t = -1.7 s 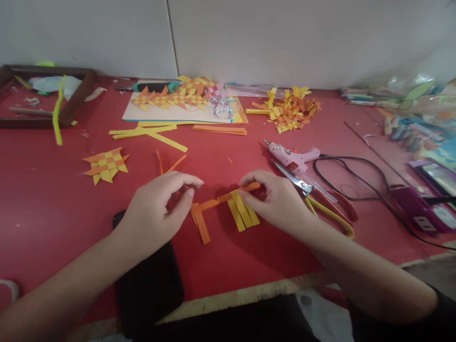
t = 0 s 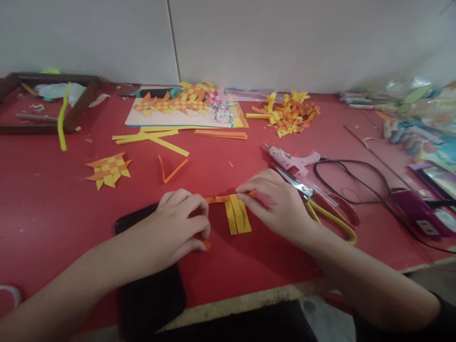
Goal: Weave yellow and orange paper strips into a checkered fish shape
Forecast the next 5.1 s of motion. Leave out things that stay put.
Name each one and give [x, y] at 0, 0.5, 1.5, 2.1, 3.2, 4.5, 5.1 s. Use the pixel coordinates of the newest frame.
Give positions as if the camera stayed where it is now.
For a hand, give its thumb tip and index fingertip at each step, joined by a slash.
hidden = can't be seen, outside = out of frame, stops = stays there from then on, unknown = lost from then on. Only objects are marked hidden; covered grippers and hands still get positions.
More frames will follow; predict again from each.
yellow and orange paper weave: [237, 211] [236, 214] [237, 214] [236, 214] [230, 223] [231, 223] [235, 218]
orange paper strip: [207, 244] [216, 228] [209, 198] [225, 181] stops
left hand: [203, 241]/[201, 240] [216, 225]/[216, 216] [200, 194]/[200, 183] [228, 237]/[226, 212] [227, 242]/[226, 220] [223, 217]/[228, 203] [220, 216]/[228, 202]
right hand: [241, 193]/[238, 196] [235, 202]/[231, 203] [238, 193]/[236, 193] [235, 222]/[233, 212] [237, 224]/[232, 219] [236, 202]/[235, 200] [242, 216]/[231, 203]

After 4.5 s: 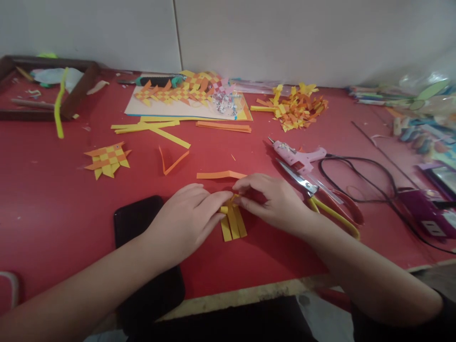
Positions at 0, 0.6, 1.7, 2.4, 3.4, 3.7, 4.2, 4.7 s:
yellow and orange paper weave: [232, 218] [236, 212] [236, 210] [232, 210] [233, 207] stops
left hand: [224, 211]/[230, 197] [221, 209]/[230, 196] [213, 221]/[228, 214] [216, 230]/[227, 218] [213, 229]/[228, 215] [213, 230]/[228, 216] [215, 235]/[235, 224] [217, 239]/[236, 223]
right hand: [238, 196]/[237, 194] [244, 211]/[233, 197] [237, 197]/[233, 196] [236, 205]/[230, 209] [237, 208]/[230, 213] [241, 206]/[231, 208] [247, 206]/[250, 204] [248, 203]/[248, 202]

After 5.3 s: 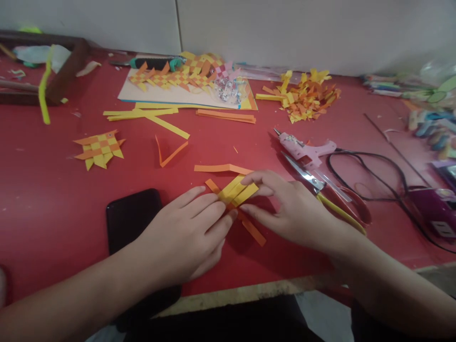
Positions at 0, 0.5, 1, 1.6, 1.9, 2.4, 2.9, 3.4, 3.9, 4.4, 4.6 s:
orange paper strip: [228, 167] [228, 167] [228, 167] [228, 167] [222, 169] [234, 182] [232, 198] [242, 202] [241, 204] [241, 208] [241, 208]
left hand: [226, 234]/[232, 215] [219, 230]/[224, 220] [228, 239]/[228, 216] [231, 241]/[231, 212] [228, 242]/[230, 214] [231, 243]/[231, 214] [233, 242]/[232, 211] [234, 243]/[231, 212] [233, 240]/[230, 210] stops
right hand: [247, 202]/[243, 187] [253, 206]/[235, 194] [256, 224]/[233, 209] [248, 174]/[242, 172] [221, 167]/[224, 169] [238, 182]/[244, 187] [237, 196]/[248, 204] [244, 191]/[230, 194] [244, 194]/[228, 193] [240, 197]/[227, 191] [242, 193]/[228, 192]

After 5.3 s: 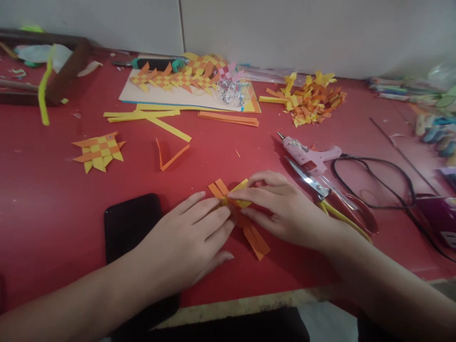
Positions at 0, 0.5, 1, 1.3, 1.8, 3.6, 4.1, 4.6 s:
pink hot glue gun: [311, 155] [311, 155] [311, 155] [311, 155] [311, 155] [288, 180] [276, 184] [274, 180]
right hand: [243, 205]/[230, 196] [243, 207]/[229, 197] [244, 207]/[232, 200] [245, 206]/[232, 199] [244, 207]/[233, 199] [300, 190]/[292, 194] [290, 192]/[299, 196] [292, 186]/[277, 196]

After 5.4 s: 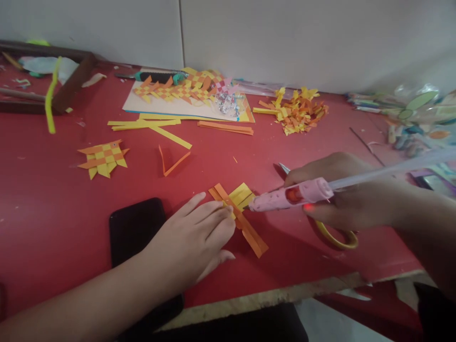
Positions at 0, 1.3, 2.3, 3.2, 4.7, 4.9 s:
orange paper strip: [242, 219] [242, 219] [241, 218] [240, 216] [225, 195] [241, 217]
pink hot glue gun: [292, 196] [280, 198] hidden [301, 158] stops
left hand: [234, 247]/[232, 222] [236, 249]/[232, 223] [231, 251]/[233, 220] [214, 230]/[231, 219] [211, 222]/[229, 214] [211, 224]/[230, 214]
right hand: [307, 197]/[314, 202] [297, 198]/[306, 201] unknown

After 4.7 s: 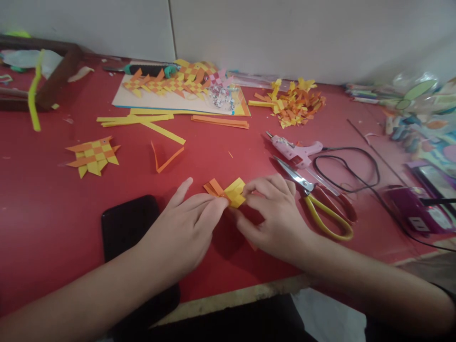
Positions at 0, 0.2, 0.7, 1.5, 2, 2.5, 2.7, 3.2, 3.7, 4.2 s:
yellow and orange paper weave: [231, 199] [232, 199] [233, 200] [233, 199] [233, 200] [233, 200] [233, 200] [233, 203] [233, 206] [234, 207]
orange paper strip: [219, 191] [237, 212] [239, 213] [238, 211] [239, 212] [238, 212] [239, 212] [236, 219] [234, 196] [232, 199]
left hand: [206, 218]/[224, 209] [205, 219]/[225, 209] [215, 229]/[232, 214] [221, 232]/[235, 210] [220, 233]/[235, 208] [221, 235]/[234, 210] [222, 235]/[235, 208] [228, 237]/[232, 212] [231, 237]/[228, 212] [236, 244]/[231, 213]
right hand: [235, 208]/[243, 212] [237, 203]/[246, 208] [241, 196]/[253, 202] [242, 196]/[252, 202] [242, 196]/[251, 202] [249, 193]/[256, 192] [248, 193]/[256, 191] [251, 197]/[240, 192] [251, 207]/[246, 208] [244, 193]/[236, 177]

